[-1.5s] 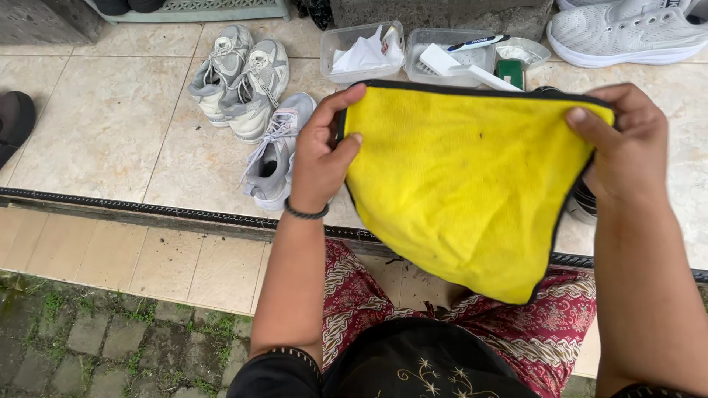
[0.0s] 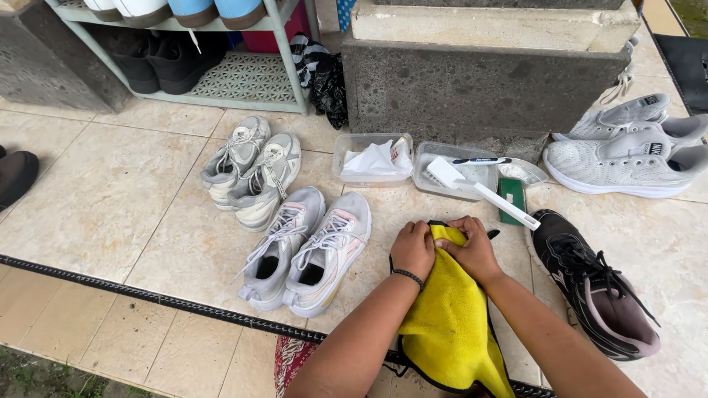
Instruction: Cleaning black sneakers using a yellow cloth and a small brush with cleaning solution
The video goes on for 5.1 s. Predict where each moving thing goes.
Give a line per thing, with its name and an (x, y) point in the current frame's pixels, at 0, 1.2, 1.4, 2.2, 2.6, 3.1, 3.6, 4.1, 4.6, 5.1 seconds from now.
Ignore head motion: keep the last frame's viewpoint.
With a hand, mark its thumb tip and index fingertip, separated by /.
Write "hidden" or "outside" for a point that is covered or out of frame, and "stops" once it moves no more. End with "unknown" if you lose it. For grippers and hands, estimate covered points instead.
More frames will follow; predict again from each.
left hand: (430, 235)/(426, 234) (433, 231)/(431, 223) (427, 232)/(430, 223) (436, 230)/(434, 226) (439, 236)/(435, 225) (448, 235)/(438, 222) (438, 231)/(433, 233) (444, 237)/(436, 227) (438, 234)/(432, 231) (445, 235)/(443, 223)
right hand: (437, 243)/(451, 223) (436, 243)/(444, 225) (441, 232)/(444, 224) (441, 231)/(443, 217) (439, 231)/(443, 220) (445, 232)/(449, 219) stops

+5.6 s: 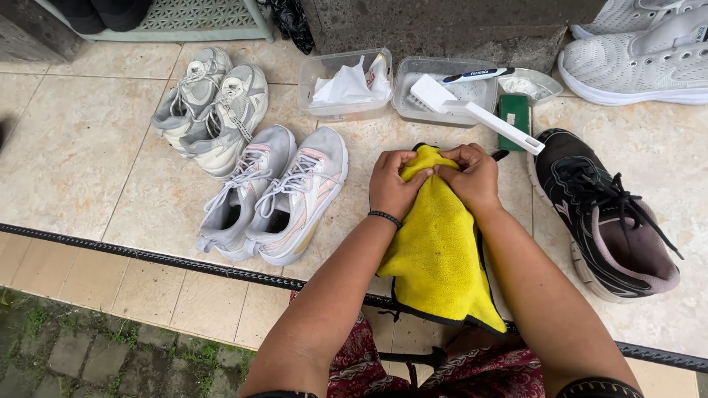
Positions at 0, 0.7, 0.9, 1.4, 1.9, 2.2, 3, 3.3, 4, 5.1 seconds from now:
left hand: (429, 170)/(413, 156) (420, 170)/(418, 158) (412, 172)/(414, 154) (431, 168)/(420, 161) (428, 166)/(416, 167) (432, 169)/(426, 156) (423, 159)/(410, 170) (416, 187)/(409, 162) (413, 182)/(410, 176) (465, 196)/(449, 193)
right hand: (435, 168)/(442, 154) (439, 172)/(446, 157) (445, 171)/(449, 154) (437, 166)/(448, 149) (442, 168)/(448, 156) (439, 165)/(440, 150) (442, 181)/(452, 159) (448, 171)/(450, 160) (444, 171)/(449, 156) (472, 169)/(466, 165)

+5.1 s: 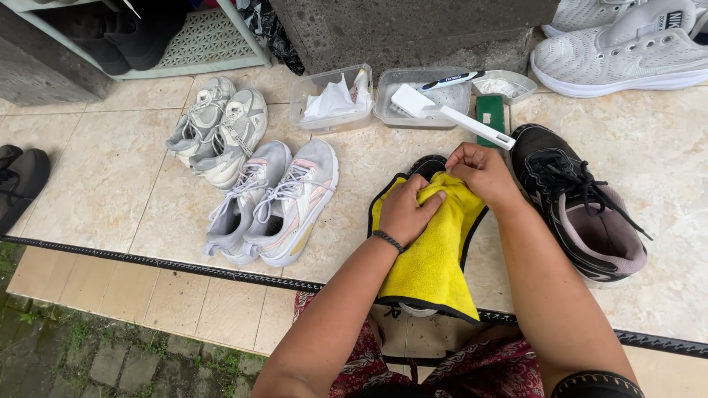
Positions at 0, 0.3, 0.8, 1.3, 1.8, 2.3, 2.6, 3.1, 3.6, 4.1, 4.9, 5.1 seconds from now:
yellow cloth with black trim: (431, 245) (429, 239) (372, 196) (402, 176) (368, 191) (365, 179) (369, 194) (328, 279) (294, 296) (382, 206) (410, 216) (428, 231)
left hand: (443, 193)/(430, 192) (392, 176)/(388, 184) (344, 151)/(349, 137) (388, 161)/(405, 152) (359, 167)/(356, 166) (381, 162)/(389, 148) (364, 170)/(374, 155) (323, 248)/(332, 238) (289, 272)/(305, 258) (340, 212)/(334, 197) (362, 196)/(370, 190) (348, 232)/(342, 233)
right hand: (451, 168)/(445, 165) (426, 196)/(427, 183) (412, 209)/(413, 188) (448, 204)/(439, 202) (448, 204)/(440, 202) (448, 204)/(440, 202) (443, 184)/(440, 175) (436, 196)/(435, 172) (433, 196)/(435, 175) (436, 173)/(433, 176) (454, 195)/(436, 172) (502, 200)/(475, 181)

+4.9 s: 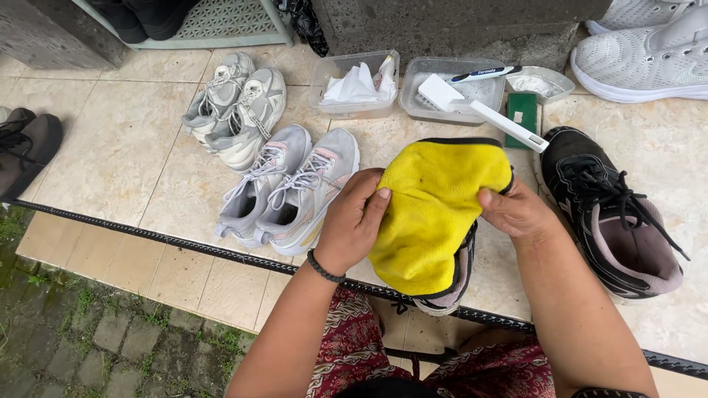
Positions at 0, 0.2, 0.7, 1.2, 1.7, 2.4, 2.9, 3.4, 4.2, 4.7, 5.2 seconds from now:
yellow cloth with black trim: (434, 210) (456, 227) (464, 223) (461, 232) (456, 231) (454, 237) stops
left hand: (387, 185)/(395, 180) (377, 222)/(368, 223) (407, 176)/(407, 168) (420, 180)/(411, 172) (441, 186)/(434, 162) (434, 155)/(428, 178) (436, 177)/(435, 158) (434, 170)/(435, 157) (426, 181)/(436, 158) (426, 214)/(430, 213) (428, 187)/(414, 192)
right hand: (479, 192)/(462, 167) (534, 202)/(507, 179) (492, 160)/(503, 153) (474, 152)/(480, 153) (465, 165)/(472, 144) (456, 173)/(455, 144) (454, 173)/(453, 144) (452, 174)/(450, 144) stops

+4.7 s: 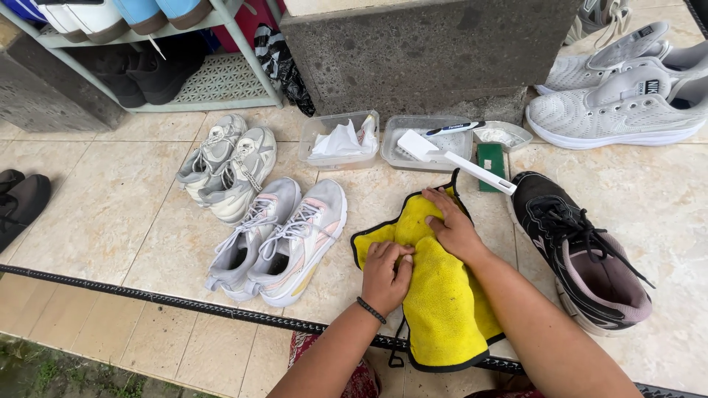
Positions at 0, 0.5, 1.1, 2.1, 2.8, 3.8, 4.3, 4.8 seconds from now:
left hand: (409, 254)/(412, 254) (409, 229)/(396, 235) (408, 244)/(398, 229) (404, 236)/(402, 227) (409, 238)/(402, 224) stops
right hand: (428, 219)/(423, 192) (431, 219)/(424, 191) (432, 220)/(424, 191) (420, 231)/(431, 189) (422, 219)/(428, 196) (426, 209)/(426, 196) (424, 206)/(421, 195) (439, 207)/(433, 198)

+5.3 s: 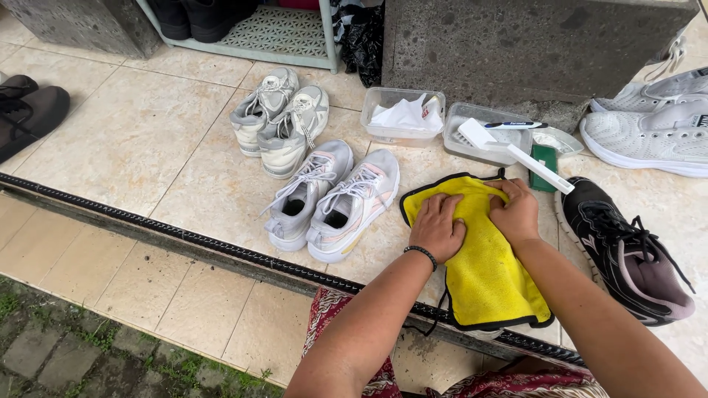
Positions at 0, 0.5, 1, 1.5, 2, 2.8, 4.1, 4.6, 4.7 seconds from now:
left hand: (461, 221)/(460, 199) (459, 219)/(463, 217) (457, 222)/(469, 205) (456, 223)/(455, 219) (456, 217)/(458, 216) (497, 265)/(471, 251) (479, 271)/(474, 250) (486, 268)/(469, 254) (490, 273)/(483, 242)
right hand: (491, 196)/(486, 185) (481, 205)/(492, 186) (481, 208)/(479, 197) (484, 209)/(491, 194) (491, 218)/(501, 201) (502, 242)/(499, 238) (484, 270)/(514, 247) (502, 263)/(512, 261) (501, 272)/(513, 250)

